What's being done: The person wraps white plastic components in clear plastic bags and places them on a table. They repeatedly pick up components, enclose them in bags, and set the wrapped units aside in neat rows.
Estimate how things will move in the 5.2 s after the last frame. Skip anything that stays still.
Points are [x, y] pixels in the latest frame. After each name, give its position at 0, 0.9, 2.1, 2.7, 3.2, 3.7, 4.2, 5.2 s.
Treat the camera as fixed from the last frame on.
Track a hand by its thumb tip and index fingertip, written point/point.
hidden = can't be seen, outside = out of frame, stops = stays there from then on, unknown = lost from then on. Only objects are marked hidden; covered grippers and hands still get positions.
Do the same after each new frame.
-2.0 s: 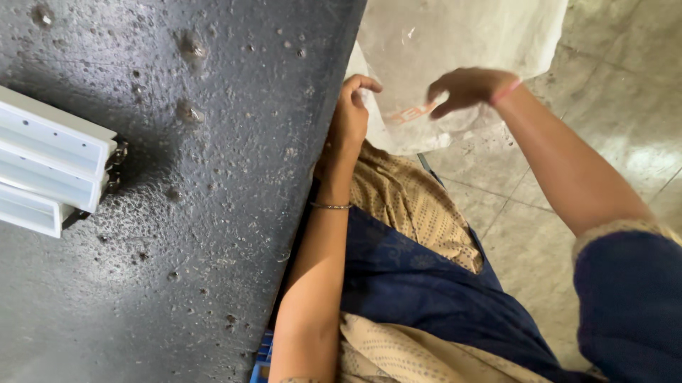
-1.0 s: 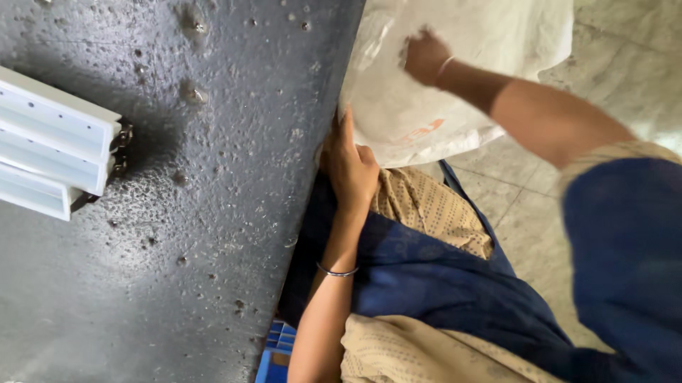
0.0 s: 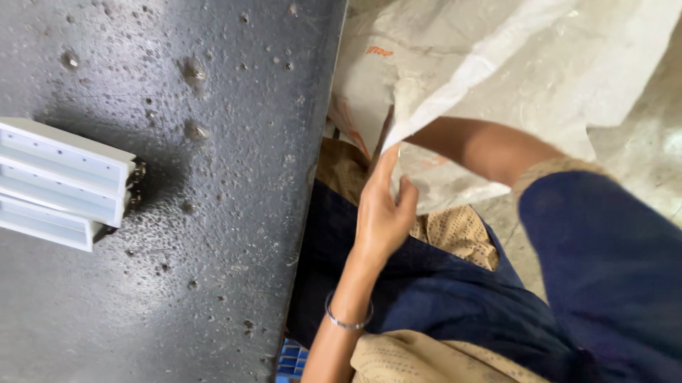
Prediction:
large white sack: [501, 96] [497, 120] [481, 92] [429, 79] [418, 77] [433, 73] [424, 76] [428, 64]
bunch of clear plastic bags: hidden hidden [403, 100] [430, 69] [390, 116] [403, 98] [406, 117] [406, 117]
left hand: [406, 181]/[397, 145] [411, 237]/[411, 186] [348, 163]/[328, 123] [329, 151]/[314, 130] [335, 154]/[323, 132] [346, 149]/[332, 128] [343, 141]/[323, 120] [356, 140]/[336, 102]
right hand: [367, 134]/[358, 118] [365, 112]/[352, 101] [435, 104]/[412, 102] [452, 100]/[455, 55] [408, 132]/[426, 106] [421, 112]/[460, 59] [469, 103]/[459, 72] [524, 23]/[539, 20]

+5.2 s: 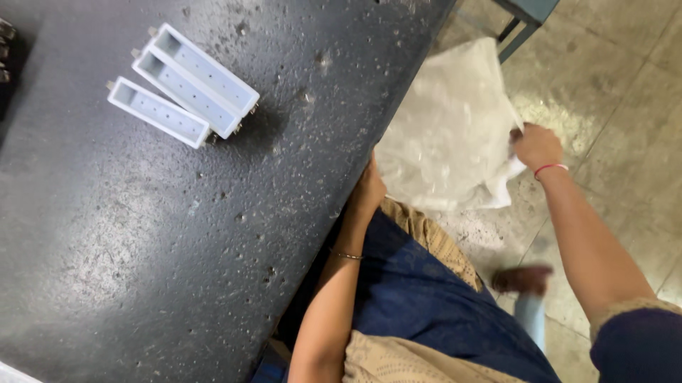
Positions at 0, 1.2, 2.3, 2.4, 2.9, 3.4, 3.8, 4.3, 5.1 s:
large white sack: [448, 128] [318, 235] stops
clear plastic bag: hidden [510, 65] [99, 160] [97, 166] [54, 155] [62, 181] [59, 187] [67, 206] [108, 176]
white plastic component: [159, 113] [159, 113] [159, 113] [159, 113] [159, 113] [144, 121] [160, 115] [155, 167] [104, 184]
left hand: [375, 174]/[371, 138] [367, 227]/[369, 182] [42, 195]/[49, 201] [31, 202]/[30, 212] [144, 156]/[96, 157] [109, 186]/[97, 181] [95, 184]/[91, 193] [111, 182]/[89, 156] [154, 160]/[95, 124]
right hand: [514, 125]/[524, 128] [558, 78]/[552, 67] [102, 105]/[104, 101] [109, 107]/[111, 104] [97, 113]/[127, 103] [131, 112]/[134, 81] [182, 103]/[177, 89] [170, 143]/[171, 139] [168, 130]/[154, 126]

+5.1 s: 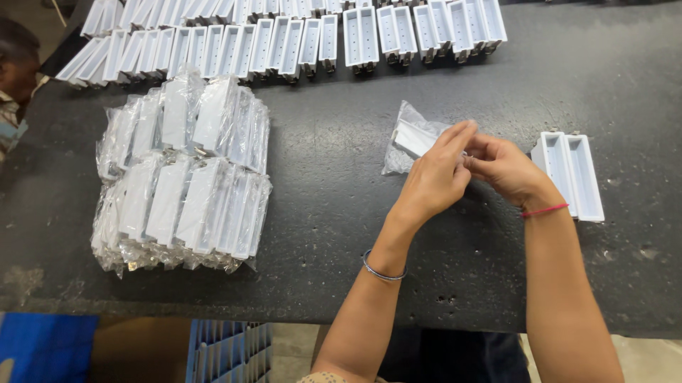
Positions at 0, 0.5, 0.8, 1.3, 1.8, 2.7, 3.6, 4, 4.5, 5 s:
clear plastic bag: [413, 138] [401, 141] [387, 150] [409, 175] [419, 205] [433, 159] [447, 190] [457, 161] [443, 162] [450, 149]
white plastic component: [418, 141] [401, 143] [388, 153] [416, 179] [424, 206] [437, 164] [445, 193] [461, 164] [445, 164] [448, 153]
left hand: [460, 166]/[472, 123] [452, 156]/[451, 113] [442, 148]/[429, 107] [423, 148]/[390, 110] [428, 160]/[417, 163] [429, 124]/[416, 116] [418, 130]/[421, 117] [447, 154]/[450, 138] [453, 145]/[454, 124] [447, 139]/[451, 114]
right hand: [465, 158]/[456, 145] [454, 161]/[447, 154] [450, 175]/[434, 154] [445, 168]/[446, 170] [446, 161]/[438, 157] [452, 151]/[443, 133] [464, 169]/[444, 158] [485, 143]/[469, 131] [464, 145]/[457, 125] [450, 141]/[467, 108]

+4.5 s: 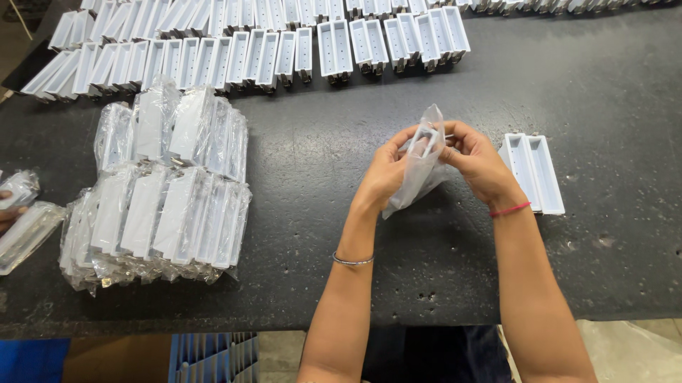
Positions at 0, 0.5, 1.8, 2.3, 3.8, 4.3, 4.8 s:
clear plastic bag: [418, 165] [424, 152] [420, 162] [430, 146] [425, 146] [416, 141] [261, 209]
white plastic component: [418, 165] [419, 155] [418, 164] [428, 149] [425, 148] [416, 141] [261, 209]
left hand: [426, 149]/[427, 129] [420, 143]/[423, 119] [425, 147]/[428, 125] [430, 148]/[421, 133] [427, 146]/[413, 128] [415, 149]/[406, 121] [284, 163]/[281, 151]
right hand: [436, 147]/[429, 130] [423, 144]/[437, 114] [441, 140]/[443, 127] [443, 135]/[436, 127] [439, 147]/[433, 134] [433, 134]/[436, 124] [425, 150]/[424, 138]

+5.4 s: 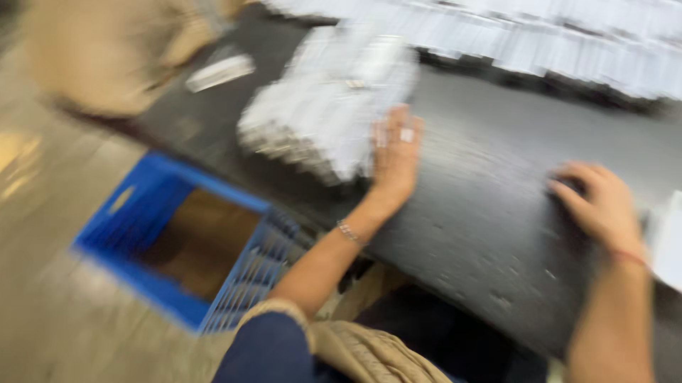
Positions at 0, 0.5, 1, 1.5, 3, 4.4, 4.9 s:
white plastic component: [667, 243] [667, 243] [667, 243] [667, 243] [667, 243] [666, 261] [581, 273]
clear plastic bag: hidden hidden hidden outside [593, 244] [543, 204] [540, 201]
left hand: [405, 146]/[416, 116] [540, 212]/[550, 185] [519, 212]/[532, 194] [542, 204]/[556, 187] [580, 182]/[574, 184] [561, 252]/[609, 206] [592, 238]/[613, 221]
right hand: [557, 188]/[562, 180] [571, 314]/[573, 305] outside outside [670, 278]/[642, 250] [666, 292]/[681, 294] [606, 295]/[602, 290]

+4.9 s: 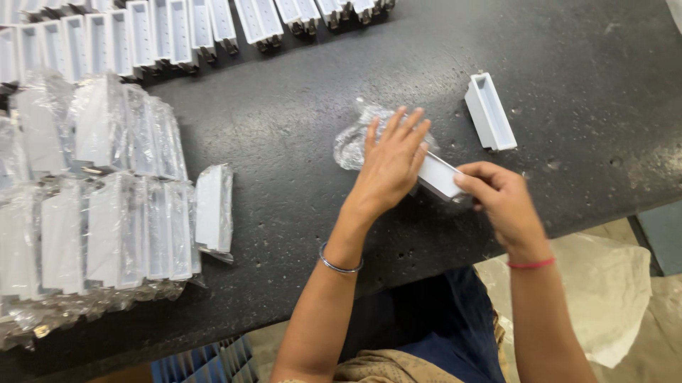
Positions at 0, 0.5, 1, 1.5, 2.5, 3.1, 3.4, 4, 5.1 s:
white plastic component: [437, 176] [368, 110] [360, 107] stops
white plastic component: [490, 112] [490, 112] [490, 112] [490, 112] [490, 112] [490, 112] [490, 112] [490, 112] [565, 174]
clear plastic bag: [373, 138] [363, 120] [358, 113] stops
clear plastic bag: hidden hidden hidden [574, 309] [439, 187] [414, 168] [414, 168] [419, 180] [412, 162]
left hand: [425, 146]/[427, 121] [422, 145]/[427, 114] [424, 132]/[414, 107] [423, 135]/[416, 109] [424, 136]/[419, 139] [394, 118]/[394, 127] [394, 118]/[393, 128] [386, 121]/[377, 123] [470, 188]/[467, 135]
right hand: [461, 179]/[456, 176] [407, 163]/[397, 151] [575, 296]/[567, 294] [590, 306]/[584, 300] [487, 167]/[502, 163] [460, 167]/[457, 160] [447, 173]/[443, 158] [456, 228]/[465, 155] [596, 176]/[591, 179]

